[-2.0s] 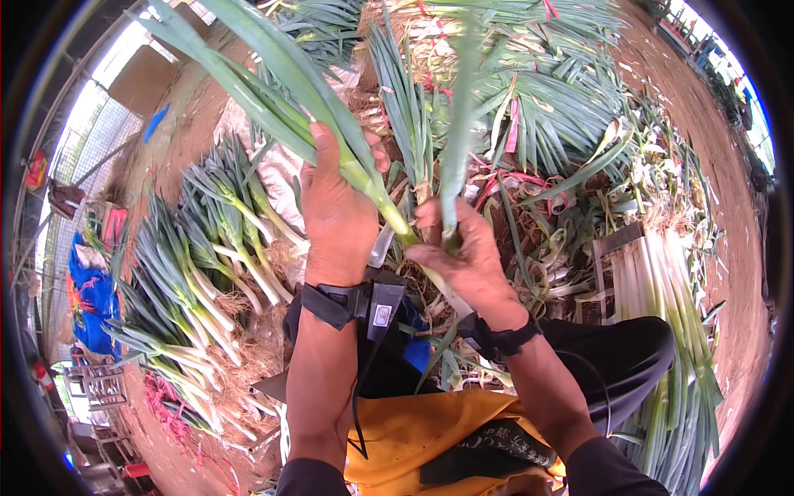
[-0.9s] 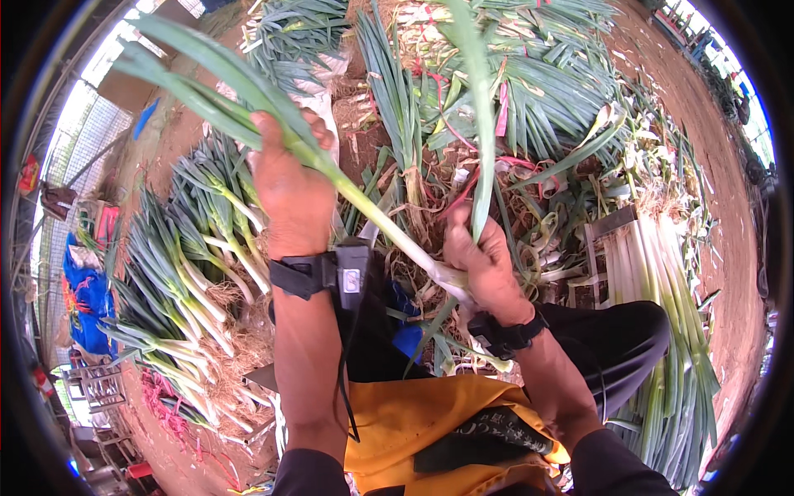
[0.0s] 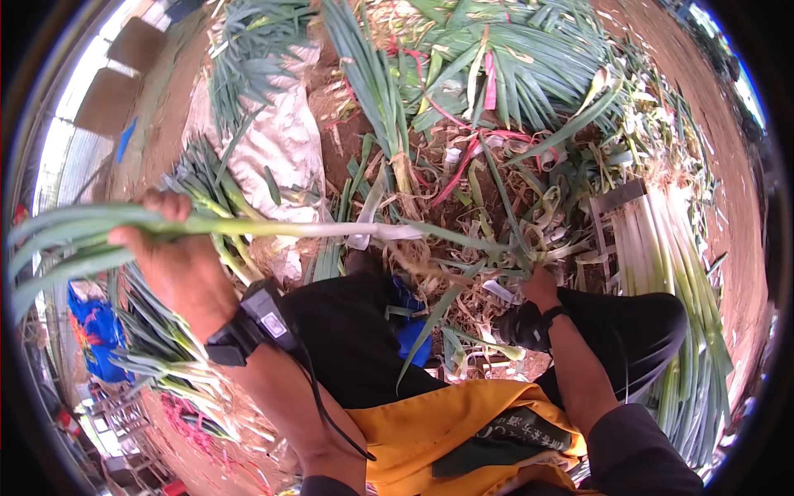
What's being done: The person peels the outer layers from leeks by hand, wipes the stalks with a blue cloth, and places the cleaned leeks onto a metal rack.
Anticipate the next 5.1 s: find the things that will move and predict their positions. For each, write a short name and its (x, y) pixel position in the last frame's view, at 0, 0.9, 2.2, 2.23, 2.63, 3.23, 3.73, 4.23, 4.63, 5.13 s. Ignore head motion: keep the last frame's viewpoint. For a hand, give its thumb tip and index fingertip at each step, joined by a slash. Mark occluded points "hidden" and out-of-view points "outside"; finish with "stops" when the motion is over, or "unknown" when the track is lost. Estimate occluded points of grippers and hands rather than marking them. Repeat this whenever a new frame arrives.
slender leek with white stalk: (205, 226) (232, 169) (243, 200) (244, 192) (222, 200) (220, 176) (244, 176) (254, 164) (262, 150) (352, 160)
thick leek with broad leaves: (385, 112) (385, 112) (385, 112) (385, 112) (385, 112) (385, 112) (385, 112) (421, 98) (453, 81) (407, 126)
left hand: (95, 237)/(126, 194) (201, 154)/(237, 136) (186, 179)/(213, 174) (186, 181)/(211, 177) (157, 188)/(181, 181) (178, 134)/(217, 167) (195, 140)/(221, 171) (210, 128)/(237, 151) (263, 119)/(295, 142) (342, 104)/(359, 118)
right hand: (515, 280)/(526, 261) (437, 300)/(436, 290) (434, 256)/(418, 244) (433, 257)/(417, 246) (547, 356)/(536, 348) (488, 206)/(485, 200) (418, 188)/(421, 184) (441, 179)/(444, 173) (455, 176)/(454, 152) (424, 237)/(424, 208)

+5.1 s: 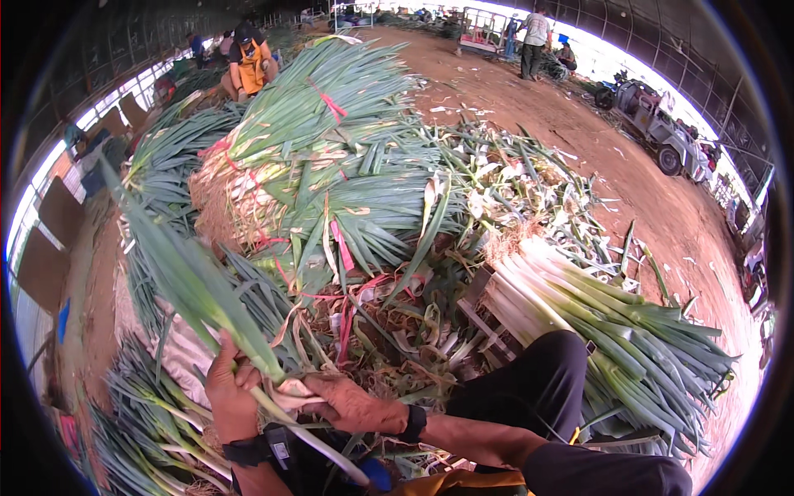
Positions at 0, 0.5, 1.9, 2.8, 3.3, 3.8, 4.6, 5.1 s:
slender leek with white stalk: (238, 372) (175, 380) (217, 365) (186, 387) (196, 366) (216, 373) (214, 382) (177, 392)
thick leek with broad leaves: (254, 347) (201, 374) (231, 350) (202, 366) (209, 358) (226, 363) (224, 369) (191, 379)
left hand: (217, 337)/(233, 341) (164, 357)/(166, 346) (219, 338)/(214, 338) (181, 355)/(185, 353) (200, 346)/(215, 341) (205, 365)/(224, 347) (212, 355)/(216, 340) (158, 361)/(170, 353)
right hand: (309, 406)/(301, 387) (411, 437)/(397, 424) (294, 378)/(294, 372) (349, 371)/(342, 349) (299, 393)/(290, 389) (296, 388)/(295, 395) (326, 366)/(316, 363) (349, 399)/(354, 397)

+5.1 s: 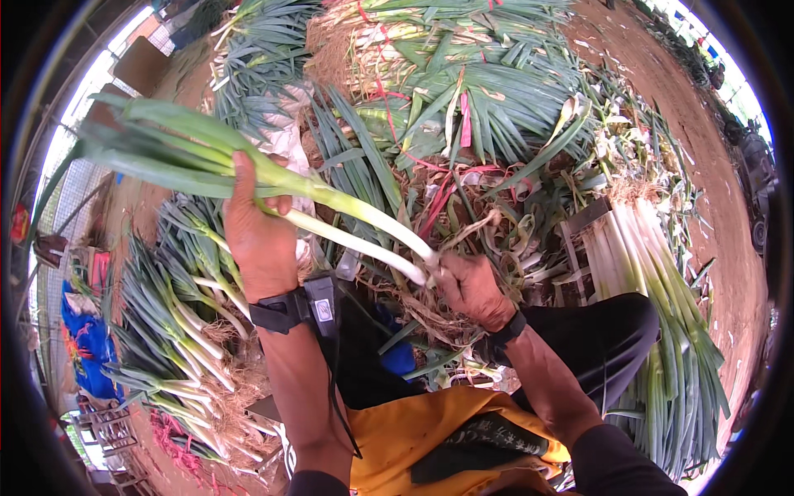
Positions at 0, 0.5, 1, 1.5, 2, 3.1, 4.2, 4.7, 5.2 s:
slender leek with white stalk: (254, 198) (250, 199) (295, 187) (306, 195) (268, 190) (322, 191) (294, 198) (260, 195) (244, 201)
thick leek with broad leaves: (285, 180) (272, 176) (323, 166) (334, 177) (291, 163) (351, 175) (320, 179) (292, 173) (272, 175)
left hand: (245, 156)/(263, 152) (235, 157)/(249, 153) (305, 148)/(316, 142) (307, 161)/(339, 158) (260, 156)/(275, 149) (340, 150)/(347, 156) (310, 154)/(304, 155) (269, 150)/(266, 151) (246, 153)/(246, 156)
right hand: (443, 267)/(447, 268) (501, 271)/(502, 266) (371, 216)/(369, 212) (418, 241)/(416, 243) (487, 261)/(497, 244) (394, 229)/(393, 215) (428, 315)/(426, 312) (464, 345)/(459, 337) (434, 266)/(429, 250)

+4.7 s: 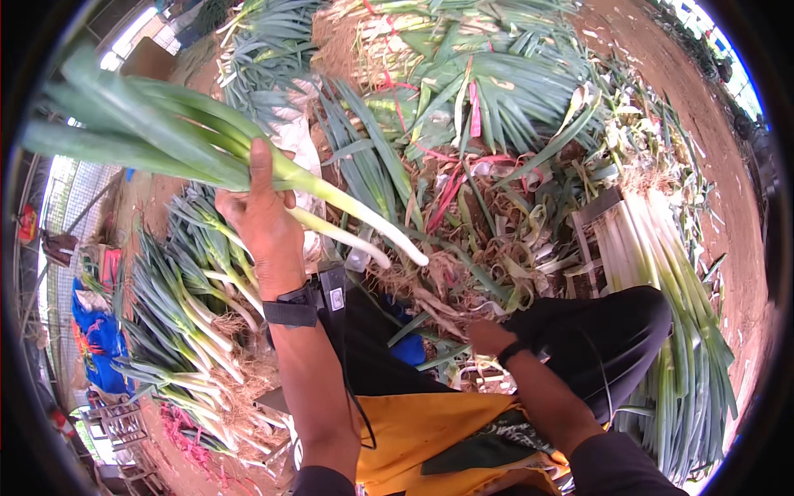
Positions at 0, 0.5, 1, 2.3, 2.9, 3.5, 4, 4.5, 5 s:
slender leek with white stalk: (254, 192) (238, 199) (268, 193) (281, 184) (561, 138) hidden (694, 304) (686, 296) (688, 296)
thick leek with broad leaves: (285, 169) (261, 175) (256, 177) (270, 159) (575, 129) hidden (709, 297) (703, 286) (712, 289)
left hand: (261, 147)/(259, 148) (239, 152)/(240, 154) (251, 158)/(262, 159) (287, 149)/(323, 133) (480, 204)/(494, 222) (481, 198)/(489, 210) (501, 234)/(498, 236) (644, 250)/(658, 227) (642, 252)/(654, 232)
right hand: (468, 338)/(463, 330) (433, 258)/(428, 242) (442, 262)/(429, 251) (391, 224)/(376, 208) (626, 127)/(599, 115) unknown

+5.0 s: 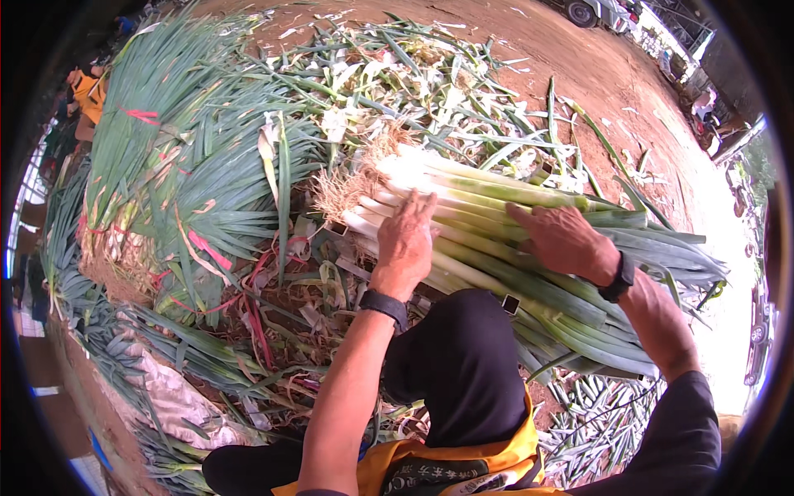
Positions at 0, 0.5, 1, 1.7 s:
left hand: (435, 228)/(431, 193) (433, 221)/(421, 188) (431, 230)/(418, 193) (307, 314)/(286, 291)
right hand: (523, 247)/(516, 204) (544, 253)/(536, 215) (544, 263)/(540, 231) (568, 235)/(551, 186)

